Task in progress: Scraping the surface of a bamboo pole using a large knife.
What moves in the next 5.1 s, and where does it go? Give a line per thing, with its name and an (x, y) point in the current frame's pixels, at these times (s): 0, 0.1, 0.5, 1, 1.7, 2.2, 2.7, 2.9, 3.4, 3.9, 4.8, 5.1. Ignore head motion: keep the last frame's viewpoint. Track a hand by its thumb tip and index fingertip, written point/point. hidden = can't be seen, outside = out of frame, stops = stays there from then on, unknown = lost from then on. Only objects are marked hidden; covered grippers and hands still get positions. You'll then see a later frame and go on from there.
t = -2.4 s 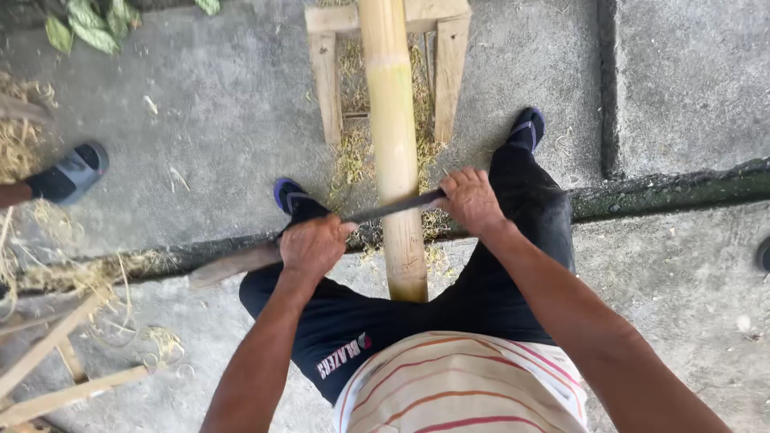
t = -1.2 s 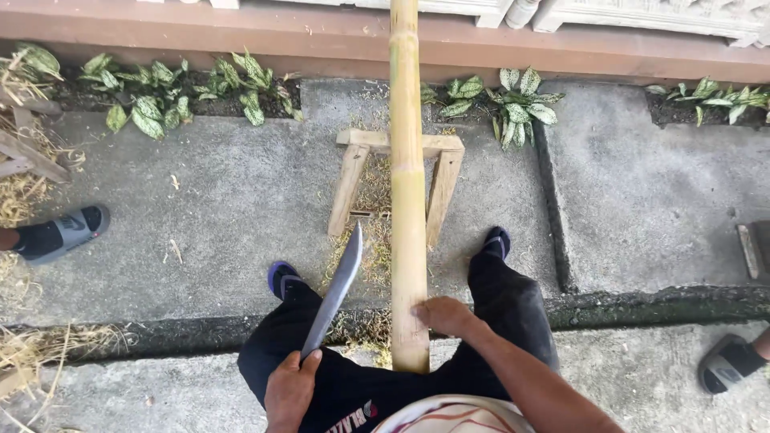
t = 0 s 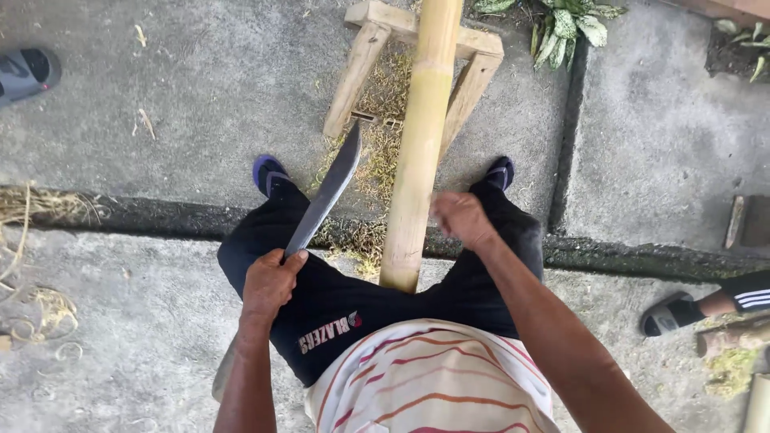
large knife with wooden handle: (289, 253) (290, 254) (290, 250) (292, 245) (292, 247) (291, 247) (302, 244) (303, 244) (303, 240) (334, 213) (368, 149) (371, 127)
left hand: (305, 252)/(297, 273) (306, 252)/(299, 273) (306, 248)/(299, 270) (308, 247)/(299, 268) (304, 247)/(292, 269) (304, 249)/(292, 271) (315, 244)/(303, 265) (316, 245)/(307, 264) (312, 244)/(304, 268) (340, 221)/(338, 223) (369, 159)/(355, 157) (371, 136)/(359, 133)
right hand: (426, 215)/(426, 219) (450, 183)/(446, 198) (404, 261)/(409, 272) (403, 224)/(437, 199) (413, 86)/(451, 72) (434, 154)/(433, 155) (399, 204)/(441, 193) (387, 233)/(434, 214) (398, 152)/(448, 136) (467, 118)/(504, 90) (454, 164)/(464, 138) (460, 139)/(467, 120)

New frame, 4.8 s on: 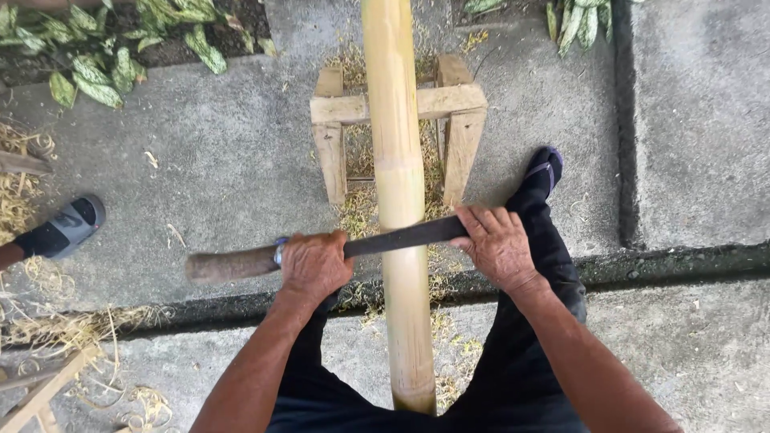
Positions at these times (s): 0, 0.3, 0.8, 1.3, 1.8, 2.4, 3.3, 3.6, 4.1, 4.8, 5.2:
large knife with wooden handle: (346, 249) (345, 222) (345, 197) (346, 219) (346, 212) (346, 212) (339, 218) (346, 204) (345, 227) (322, 199) (322, 222)
left hand: (353, 253)/(337, 255) (350, 228)/(337, 225) (348, 203)/(337, 202) (353, 223)/(339, 224) (347, 214)/(338, 212) (347, 220)/(338, 226) (337, 219)/(328, 225) (343, 199)/(333, 202) (344, 230)/(336, 232) (334, 205)/(313, 206) (336, 221)/(312, 236)
right hand: (450, 243)/(459, 204) (453, 211)/(461, 178) (453, 188)/(464, 157) (452, 211)/(462, 183) (444, 205)/(458, 172) (429, 199)/(446, 173) (447, 212)/(452, 185) (444, 193)/(453, 168) (454, 220)/(449, 190) (421, 179)/(429, 172) (412, 192)/(425, 183)

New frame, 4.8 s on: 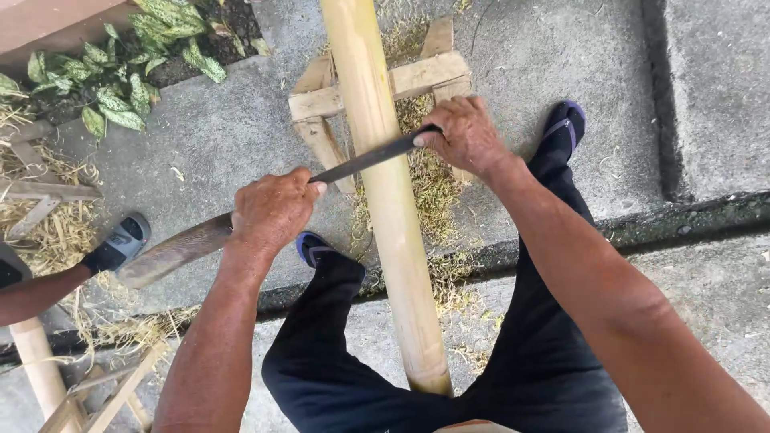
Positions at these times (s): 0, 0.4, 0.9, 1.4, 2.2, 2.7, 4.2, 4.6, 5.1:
large knife with wooden handle: (313, 183) (318, 206) (320, 202) (322, 209) (347, 254) (337, 229) (340, 231) (337, 214) (359, 265)
left hand: (322, 188)/(305, 191) (325, 205)/(307, 222) (328, 203)/(310, 219) (332, 208)/(313, 226) (357, 254)/(337, 265) (345, 234)/(327, 246) (345, 232)/(329, 244) (346, 216)/(327, 227) (361, 269)/(340, 280)
right hand: (414, 146)/(426, 136) (410, 161)/(427, 148) (410, 171)/(421, 147) (409, 162)/(425, 138) (431, 220)/(448, 196) (422, 195)/(439, 170) (426, 199)/(443, 173) (422, 183)/(444, 153) (445, 238)/(463, 216)

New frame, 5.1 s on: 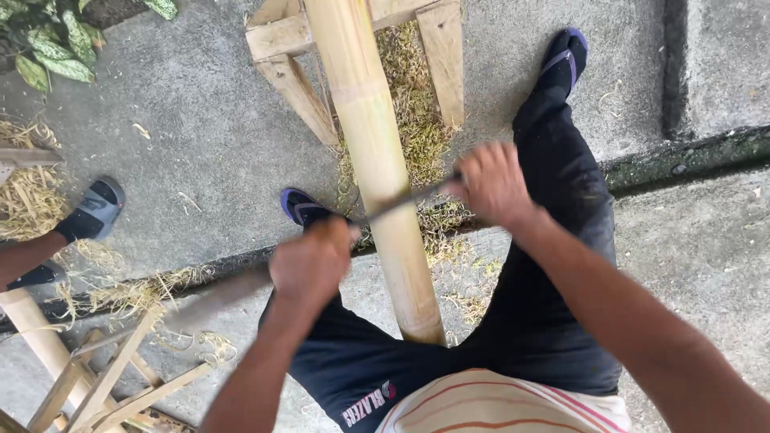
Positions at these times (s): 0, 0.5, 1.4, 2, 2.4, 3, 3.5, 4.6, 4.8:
large knife with wooden handle: (351, 226) (334, 210) (318, 189) (300, 119) (308, 140) (315, 156) (328, 185) (372, 262) (360, 258)
left hand: (353, 230)/(333, 242) (341, 210)/(325, 220) (318, 194)/(300, 204) (308, 136)/(292, 147) (311, 150)/(292, 160) (319, 160)/(298, 173) (329, 193)/(309, 207) (369, 275)/(366, 279) (361, 261)/(353, 270)
right hand: (442, 191)/(460, 167) (426, 166)/(446, 135) (408, 148)/(433, 115) (401, 85)/(429, 51) (408, 116)/(435, 81) (412, 123)/(440, 93) (418, 150)/(440, 122) (448, 216)/(459, 188) (439, 199)/(456, 171)

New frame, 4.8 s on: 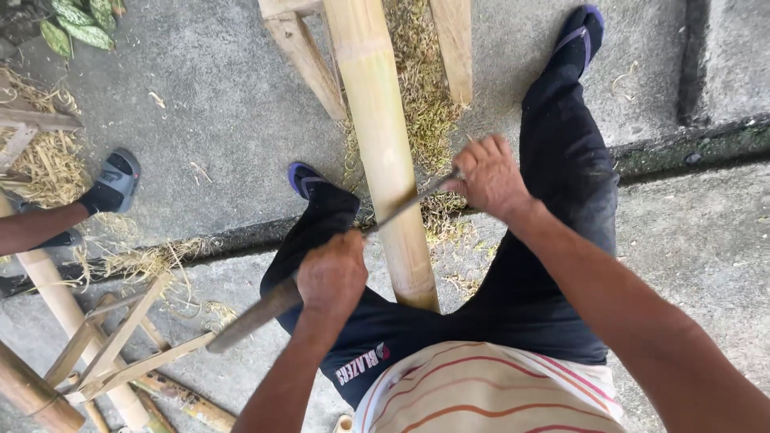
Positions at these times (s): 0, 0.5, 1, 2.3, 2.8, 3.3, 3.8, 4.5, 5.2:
large knife with wooden handle: (361, 237) (386, 260) (339, 286) (272, 232) (304, 262) (358, 236) (367, 212) (364, 199) (363, 207)
bamboo pole: (368, 72) (368, 72) (368, 72) (383, 83) (389, 85) (385, 103) stops
left hand: (361, 239)/(353, 247) (388, 268)/(379, 269) (334, 298)/(331, 298) (281, 239)/(284, 243) (311, 266)/(315, 270) (366, 236)/(354, 238) (372, 221)/(360, 224) (368, 206)/(354, 211) (367, 213)/(353, 219)
right hand: (441, 184)/(458, 158) (443, 262)/(434, 225) (472, 238)/(472, 222) (393, 262)/(431, 213) (398, 258)/(436, 202) (435, 186)/(454, 148) (455, 185)/(470, 158) (453, 178)/(465, 151) (446, 183)/(467, 156)

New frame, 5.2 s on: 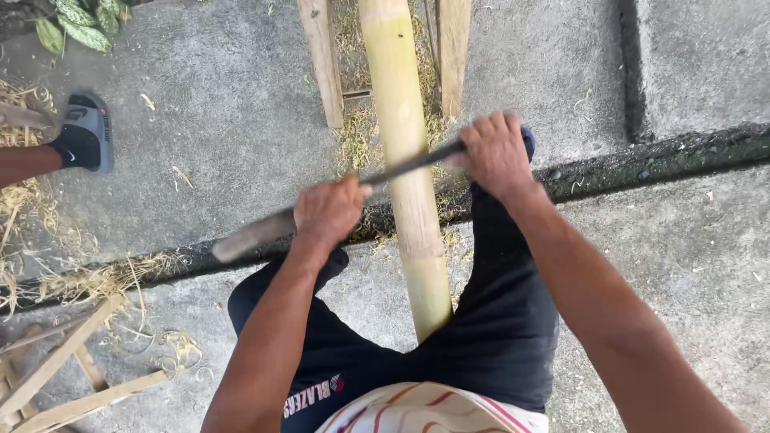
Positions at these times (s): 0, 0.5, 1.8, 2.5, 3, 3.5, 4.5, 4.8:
large knife with wooden handle: (363, 184) (361, 171) (343, 183) (345, 188) (359, 219) (367, 250) (362, 273) (344, 202)
left hand: (369, 187)/(352, 197) (369, 174)/(354, 180) (352, 188)/(334, 200) (357, 191)/(337, 200) (363, 220)/(343, 231) (376, 252)/(362, 259) (372, 275)/(354, 284) (350, 209)/(335, 218)
right hand: (448, 163)/(467, 138) (455, 150)/(468, 126) (428, 145)/(438, 120) (436, 154)/(444, 129) (443, 191)/(451, 168) (453, 224)/(458, 197) (454, 245)/(462, 220) (436, 170)/(442, 142)

